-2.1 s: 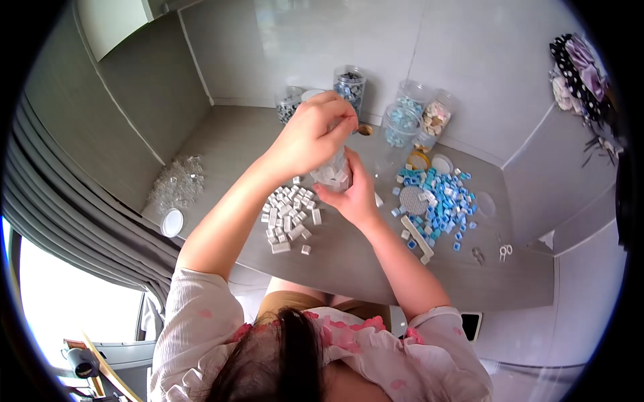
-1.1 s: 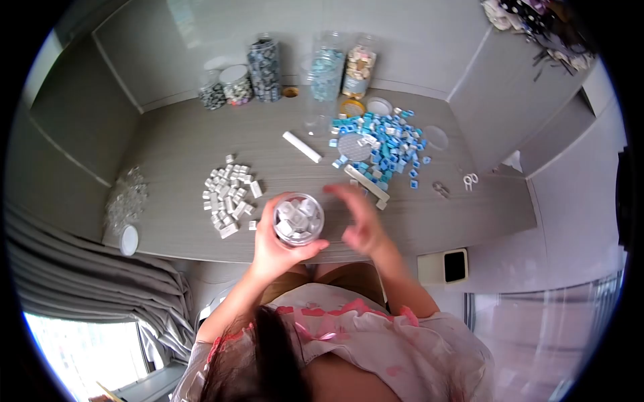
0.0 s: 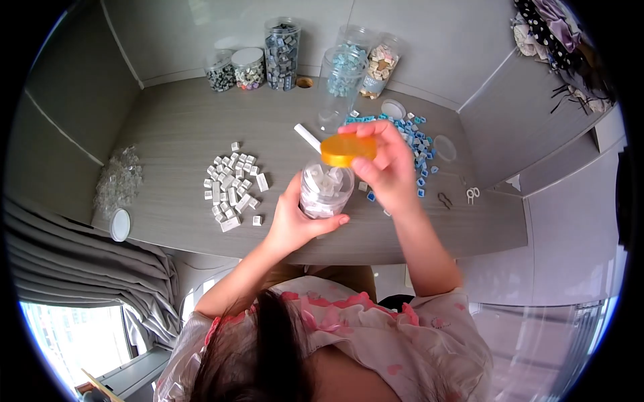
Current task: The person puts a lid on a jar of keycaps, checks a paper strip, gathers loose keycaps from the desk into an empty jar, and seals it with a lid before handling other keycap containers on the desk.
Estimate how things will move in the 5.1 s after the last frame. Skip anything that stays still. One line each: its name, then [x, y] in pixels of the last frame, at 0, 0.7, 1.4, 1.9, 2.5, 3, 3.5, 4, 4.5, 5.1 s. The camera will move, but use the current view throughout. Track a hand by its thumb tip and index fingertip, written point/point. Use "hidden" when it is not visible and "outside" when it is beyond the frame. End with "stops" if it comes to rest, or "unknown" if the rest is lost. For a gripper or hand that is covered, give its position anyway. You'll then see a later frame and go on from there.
clear jar of white keycaps: [325, 189] [305, 224] [308, 208] [197, 83] [197, 61] stops
orange jar lid: [348, 150] [329, 160] [321, 187] [188, 53] [192, 38] stops
tall clear plastic jar: [338, 90] [338, 90] [338, 90] [338, 90] [338, 90] [338, 90] [338, 90] [338, 90] [333, 88] [267, 91]
left hand: [346, 221]/[324, 172] [326, 205]/[327, 182] [314, 227]/[296, 179] [209, 72]/[182, 71] [204, 52]/[196, 54] [236, 138]/[241, 133] [326, 226]/[318, 226] [326, 237]/[321, 235] [326, 240]/[314, 243] [327, 239]/[312, 242]
right hand: [350, 161]/[357, 134] [323, 167]/[301, 133] [308, 194]/[316, 179] [315, 155]/[326, 162] [289, 186]/[299, 188] [284, 200]/[293, 201] [323, 206]/[332, 209] [323, 203]/[334, 211] [321, 74]/[341, 62] [256, 89]/[279, 62]

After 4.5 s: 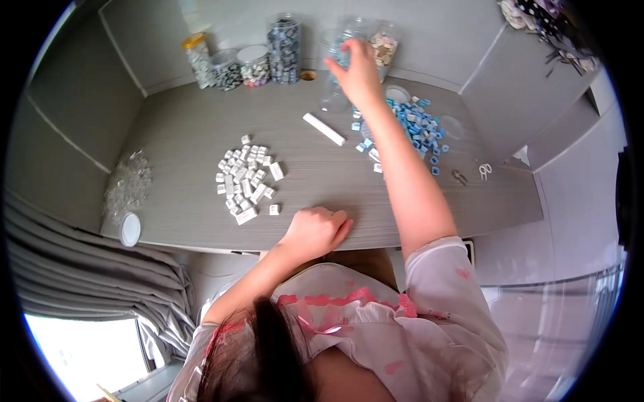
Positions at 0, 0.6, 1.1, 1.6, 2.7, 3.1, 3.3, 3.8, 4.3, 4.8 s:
tall clear plastic jar: [338, 73] [275, 80] [290, 82] stops
pile of white keycaps: [247, 180] [247, 180] [247, 180] [242, 167] [213, 132] [215, 138] stops
plain white spacebar keycap: [324, 129] [324, 129] [324, 129] [324, 129] [329, 128] [375, 143] [396, 150] [395, 152] [394, 151] [360, 186]
left hand: [347, 222]/[335, 226] [349, 221]/[333, 226] [335, 231]/[335, 212] [262, 191]/[215, 154] [239, 142]/[237, 140] [344, 212]/[343, 211] [355, 222]/[355, 220] [349, 226]/[348, 222] [343, 228]/[349, 221] [323, 181]/[324, 167]
right hand: [326, 59]/[344, 46] [264, 76]/[285, 48] [347, 112]/[362, 83] [253, 211]/[251, 137] [336, 141]/[347, 137] [397, 162]/[403, 158] [417, 164]/[422, 160] [427, 162]/[432, 164] [415, 167]/[418, 161] [391, 194]/[394, 183]

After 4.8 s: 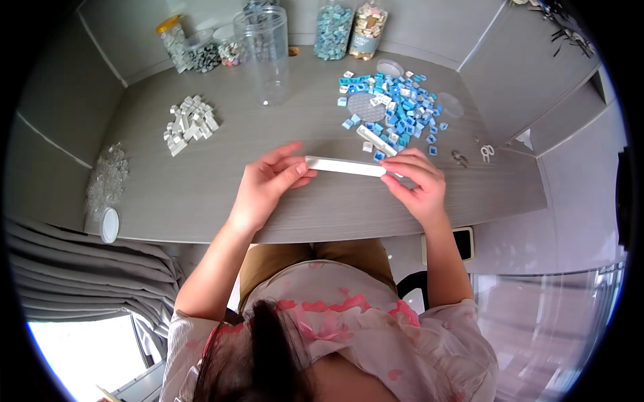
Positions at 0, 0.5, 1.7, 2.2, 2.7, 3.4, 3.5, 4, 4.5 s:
plain white spacebar keycap: [345, 167] [254, 142] [203, 147] [206, 138] [197, 145] stops
white spacebar with blue lettering: [377, 142] [379, 145] [388, 134] [386, 135] [387, 132] [343, 181] [347, 188] [342, 182] [345, 181]
left hand: [300, 161]/[302, 146] [223, 143]/[224, 138] [186, 157]/[187, 161] [185, 148]/[184, 147] [219, 147]/[216, 142] [320, 202]/[325, 177] [315, 199]/[323, 179] [312, 189]/[315, 171] [311, 187]/[316, 174]
right hand: [381, 176]/[384, 163] [395, 162]/[403, 159] [404, 152]/[407, 149] [401, 153]/[405, 149] [402, 151]/[406, 147] [365, 191]/[365, 178] [362, 194]/[364, 177] [369, 188]/[373, 175] [367, 190]/[372, 178]

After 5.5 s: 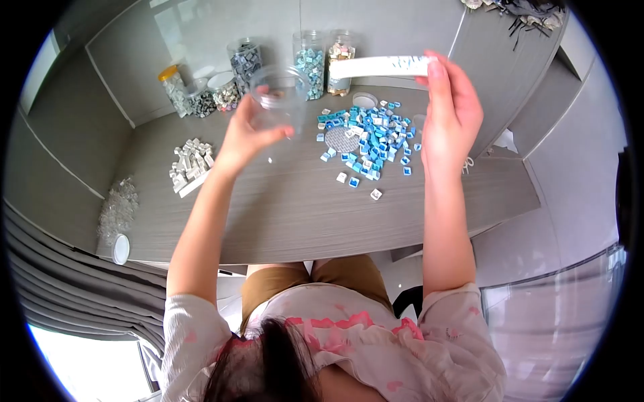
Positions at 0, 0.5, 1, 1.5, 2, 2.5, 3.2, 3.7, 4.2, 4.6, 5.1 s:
tall clear plastic jar: [278, 113] [282, 189] [298, 184] [329, 192] [334, 186] [332, 207] [315, 229] [276, 198] [285, 192] [305, 191] [327, 174]
white spacebar with blue lettering: [380, 66] [285, 217] [301, 212] hidden hidden hidden hidden [288, 222] [296, 221] [310, 220] [324, 204]
handful of blue keycaps: hidden hidden hidden [380, 142] [400, 104] [311, 157] [313, 192] [303, 219] [306, 218] [315, 217] [318, 211]
handful of blue keycaps: hidden hidden hidden hidden hidden hidden hidden hidden [392, 141] [394, 130] [388, 75]
left hand: [292, 132]/[267, 92] [295, 231]/[265, 163] [314, 228]/[280, 162] [343, 238]/[312, 165] [348, 231]/[315, 160] [303, 177]/[265, 97] [256, 143]/[291, 125] [222, 159]/[256, 144] [247, 157]/[279, 151] [270, 153]/[300, 156] [296, 126]/[305, 100]
right hand: [429, 64]/[423, 53] [387, 126]/[390, 112] [358, 179]/[365, 128] [373, 145]/[377, 137] [385, 107]/[396, 101] [310, 168]/[310, 148] [304, 189]/[295, 185] [381, 146]/[402, 115] [385, 144]/[393, 135] [390, 131]/[397, 126] [389, 47]/[386, 57]

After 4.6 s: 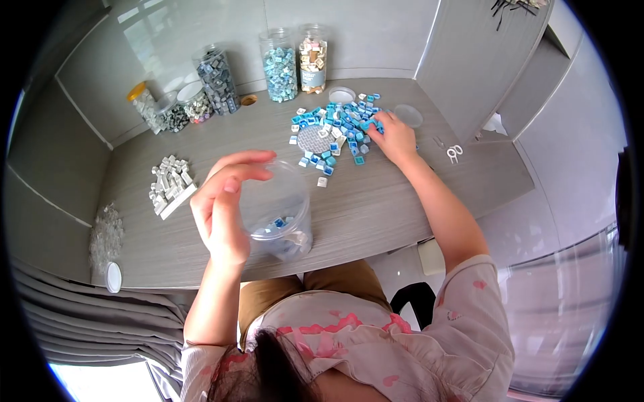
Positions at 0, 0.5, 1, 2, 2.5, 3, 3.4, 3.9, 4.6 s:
tall clear plastic jar: [279, 210] [301, 189] [291, 207] [300, 182] [300, 182] [300, 182] [300, 182] [300, 182] [296, 178]
white spacebar with blue lettering: [290, 237] [304, 218] [298, 217] [304, 205] [307, 201] stops
handful of blue keycaps: [289, 244] [292, 236] [271, 244] hidden hidden hidden hidden hidden hidden
handful of blue keycaps: [374, 126] [359, 71] [268, 132] hidden hidden hidden hidden hidden hidden
rainbow-striped keycap: hidden hidden hidden hidden [355, 110] [297, 109] [297, 145] [276, 210] hidden
left hand: [230, 180]/[266, 177] [256, 145]/[266, 112] [237, 123]/[245, 92] [310, 164]/[315, 140] [235, 150]/[243, 119] [241, 130]/[252, 108] [279, 158]/[281, 143] [249, 148]/[260, 124] [261, 198]/[268, 132]
right hand: [370, 126]/[377, 120] [357, 39]/[355, 51] [245, 124]/[255, 128] [365, 125]/[369, 123] [361, 116]/[358, 113] [309, 98]/[296, 93] [329, 112]/[318, 103] [356, 148]/[373, 116] [340, 139]/[340, 129]

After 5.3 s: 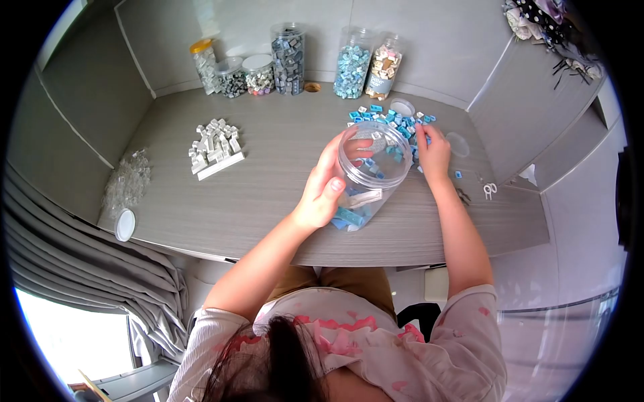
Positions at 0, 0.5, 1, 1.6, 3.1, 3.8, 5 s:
handful of blue keycaps: [423, 139] [436, 113] [377, 122] hidden hidden hidden hidden
handful of blue keycaps: hidden hidden hidden hidden [401, 144] [415, 134] [378, 133]
left hand: [339, 181]/[351, 126] [341, 166]/[339, 110] [363, 97]/[372, 91] [329, 82]/[359, 74] [390, 128]/[391, 118] [387, 126]/[391, 130] [374, 94]/[381, 67]
right hand: [417, 125]/[422, 131] [446, 83]/[436, 101] [345, 113]/[340, 117] [410, 85]/[404, 90] [396, 151]/[401, 139] [408, 132]/[414, 130] [354, 128]/[357, 107]

